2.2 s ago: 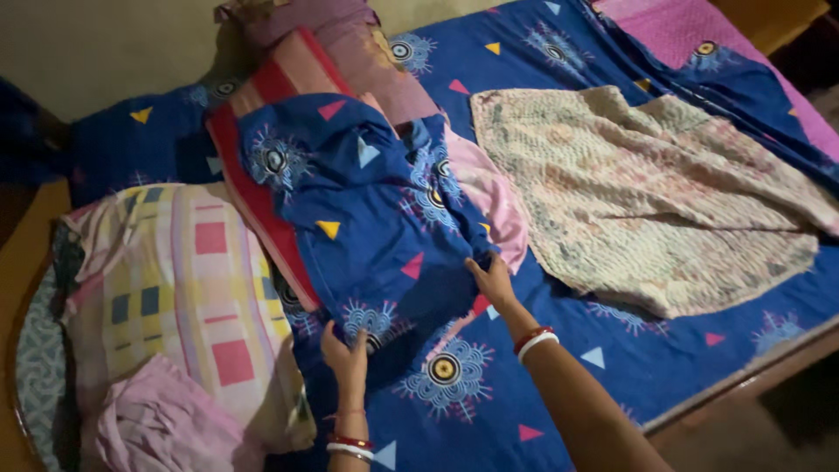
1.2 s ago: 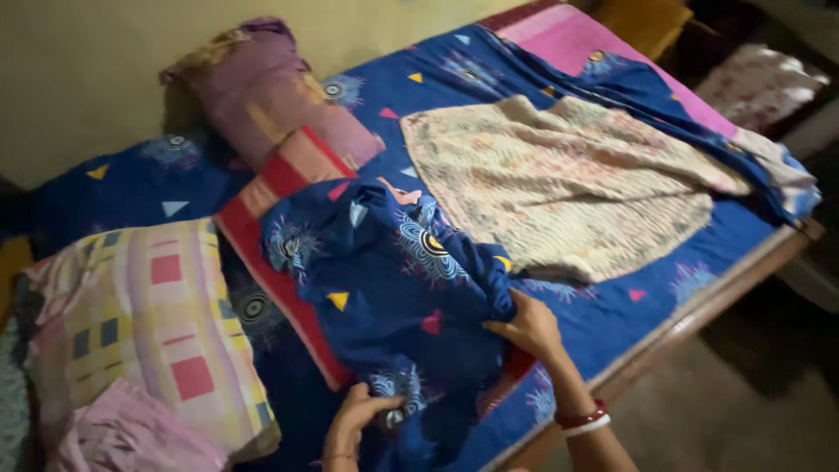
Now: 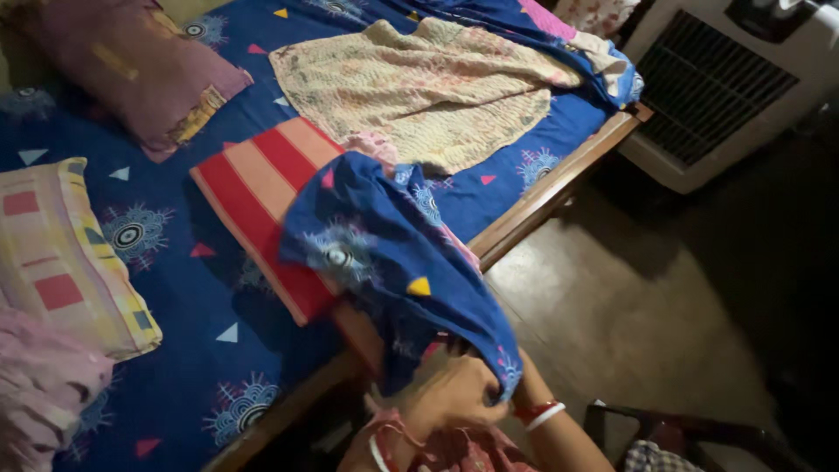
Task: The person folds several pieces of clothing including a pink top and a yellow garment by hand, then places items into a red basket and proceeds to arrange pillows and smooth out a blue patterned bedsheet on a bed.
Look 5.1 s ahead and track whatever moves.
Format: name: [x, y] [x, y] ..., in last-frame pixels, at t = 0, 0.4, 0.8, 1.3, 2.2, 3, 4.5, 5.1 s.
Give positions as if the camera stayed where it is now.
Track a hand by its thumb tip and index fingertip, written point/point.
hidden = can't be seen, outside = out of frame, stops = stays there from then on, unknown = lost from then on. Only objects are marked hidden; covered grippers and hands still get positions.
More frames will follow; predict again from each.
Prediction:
blue patterned pillowcase: [400, 269] [489, 311] [717, 464] outside outside stops
red and pink striped folded blanket: [275, 210] [275, 210] [275, 210] [275, 210] [275, 210] [317, 213] [383, 271] [512, 309]
left hand: [500, 407]/[485, 404] [594, 438]/[585, 418] outside outside [415, 275]/[419, 267] [295, 257]/[282, 253] [329, 313]/[331, 309] [390, 315]/[395, 309]
right hand: [487, 330]/[472, 334] [638, 371]/[609, 353] outside outside [499, 283]/[491, 275] [385, 222]/[410, 215] [442, 267]/[453, 269] [565, 366]/[572, 361]

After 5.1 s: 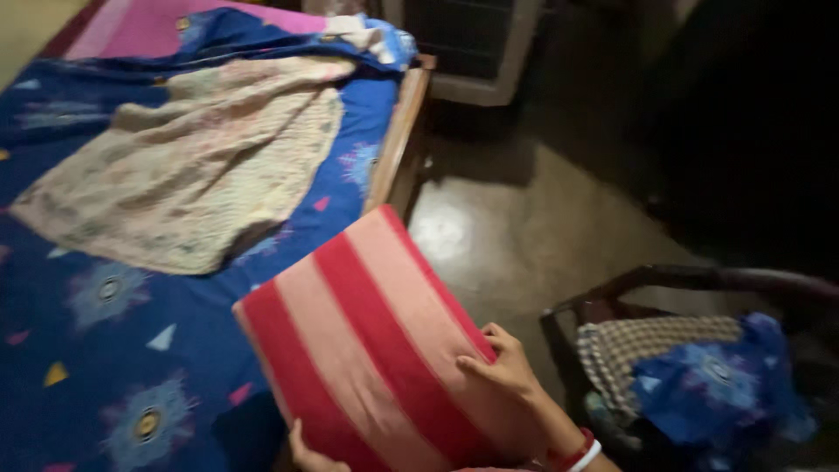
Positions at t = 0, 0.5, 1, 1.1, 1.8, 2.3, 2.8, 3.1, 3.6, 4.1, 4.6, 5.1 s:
red and pink striped folded blanket: [380, 354] [708, 305] [815, 314] [802, 331] stops
purple pillow: outside outside outside outside outside outside outside outside outside outside outside [18, 370]
left hand: [296, 418]/[301, 403] [548, 263]/[556, 263] [706, 305]/[704, 286] [688, 305]/[688, 289] [442, 329]/[441, 317] [220, 463]/[218, 455] outside [124, 462]/[124, 457] [158, 373]/[85, 402] [118, 371]/[58, 400] [113, 379]/[53, 404] outside
right hand: [460, 363]/[466, 349] [752, 382]/[760, 376] [686, 376]/[704, 368] [669, 351]/[691, 338] [542, 308]/[530, 292] [368, 376]/[356, 367] [269, 389]/[258, 382] [237, 346]/[230, 343] [148, 295]/[141, 295] outside [22, 344]/[59, 332] [172, 347]/[186, 342]

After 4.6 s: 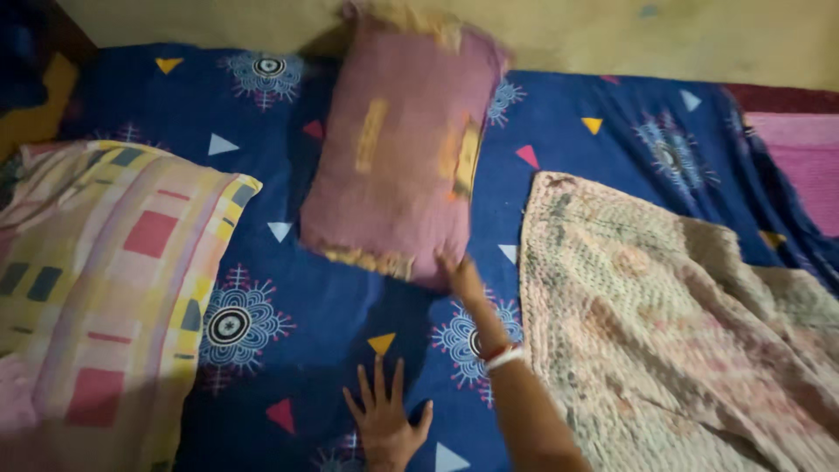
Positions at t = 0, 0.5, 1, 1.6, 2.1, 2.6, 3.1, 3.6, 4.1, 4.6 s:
purple pillow: [400, 147] [426, 334] outside outside hidden hidden hidden hidden hidden hidden
crumpled pink garment: [13, 400] [13, 400] [13, 400] [13, 400] [13, 400] [13, 400] [13, 400] [13, 400] [13, 400] [34, 450]
left hand: [430, 400]/[397, 359] [329, 440]/[323, 421] outside outside unknown
right hand: [437, 253]/[451, 261] [473, 438]/[478, 428] outside unknown

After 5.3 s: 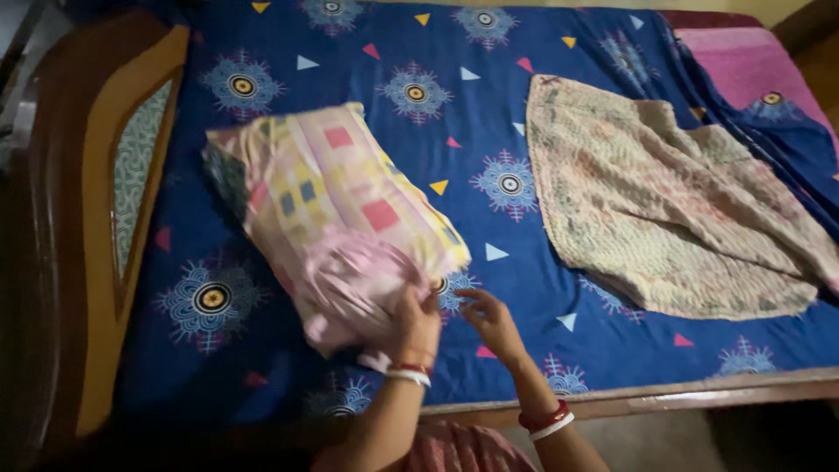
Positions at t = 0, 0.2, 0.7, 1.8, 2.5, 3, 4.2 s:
yellow and pink checked pillow: [334, 210] [379, 261] [371, 262] [399, 263] outside hidden hidden
crumpled pink garment: [357, 288] [419, 329] [444, 303] [387, 305] outside outside outside
left hand: [415, 285]/[418, 282] [472, 337]/[476, 328] [460, 288]/[469, 300] [349, 305]/[331, 295] outside/[598, 460] outside outside
right hand: [465, 314]/[459, 296] [498, 319]/[494, 315] [501, 336]/[485, 328] [465, 307]/[479, 307] outside outside outside

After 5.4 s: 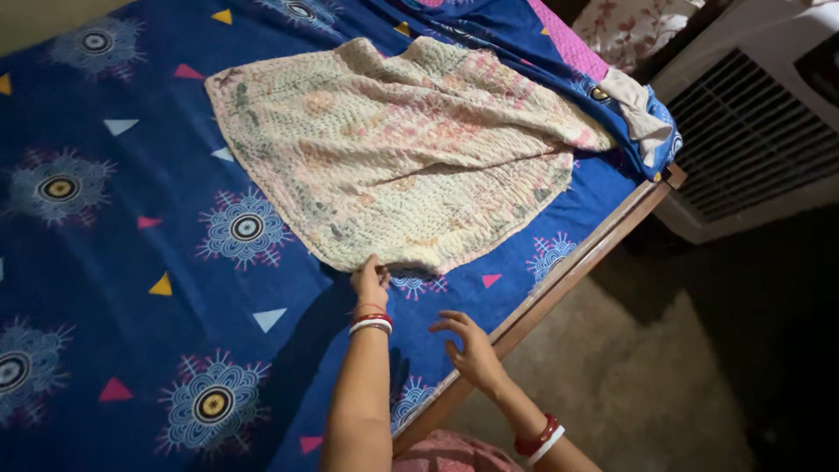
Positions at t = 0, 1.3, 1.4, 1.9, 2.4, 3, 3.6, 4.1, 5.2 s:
cream floral towel: [400, 151] outside outside outside outside outside hidden hidden hidden
small off-white cloth: [638, 111] [638, 111] [638, 111] [638, 111] [638, 111] [638, 111] [638, 111] [638, 111] [679, 96]
left hand: [372, 252]/[370, 257] [685, 454]/[703, 439] outside unknown
right hand: [450, 343]/[434, 329] outside outside outside outside outside [653, 340]/[655, 319] [603, 198]/[598, 185] [698, 108]/[704, 80]

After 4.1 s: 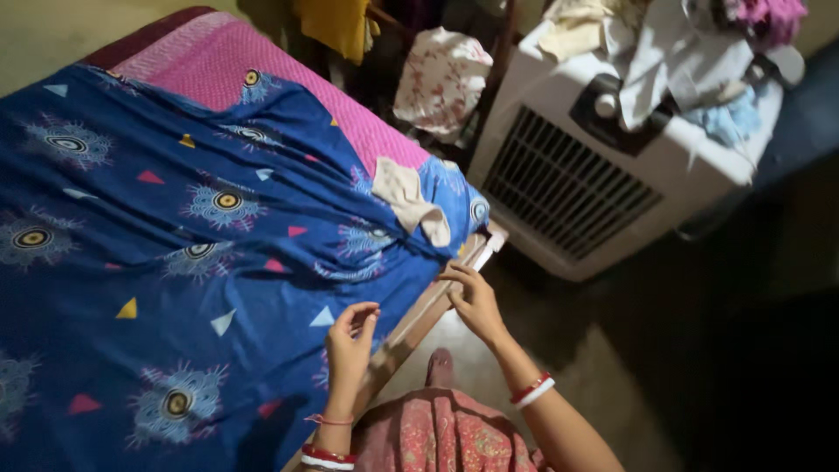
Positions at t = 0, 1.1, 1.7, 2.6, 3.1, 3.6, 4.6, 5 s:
small off-white cloth: [410, 199] [505, 170] [580, 38] [590, 51] stops
blue patterned bedsheet: [184, 275] [184, 275] [184, 275] [239, 223] [263, 186] [258, 181] [310, 152] [298, 171]
left hand: [372, 312]/[374, 304] [481, 207]/[472, 191] [449, 183]/[443, 174] [376, 201]/[375, 198] [315, 43]/[317, 42] [311, 56]/[308, 53] [438, 159]/[438, 156] [447, 170]/[434, 174]
right hand: [450, 291]/[444, 277] [522, 182]/[520, 155] [589, 60]/[589, 51] [452, 209]/[440, 196] [424, 166]/[450, 127] [422, 142]/[424, 142] [445, 188]/[432, 173] [430, 176]/[450, 165]

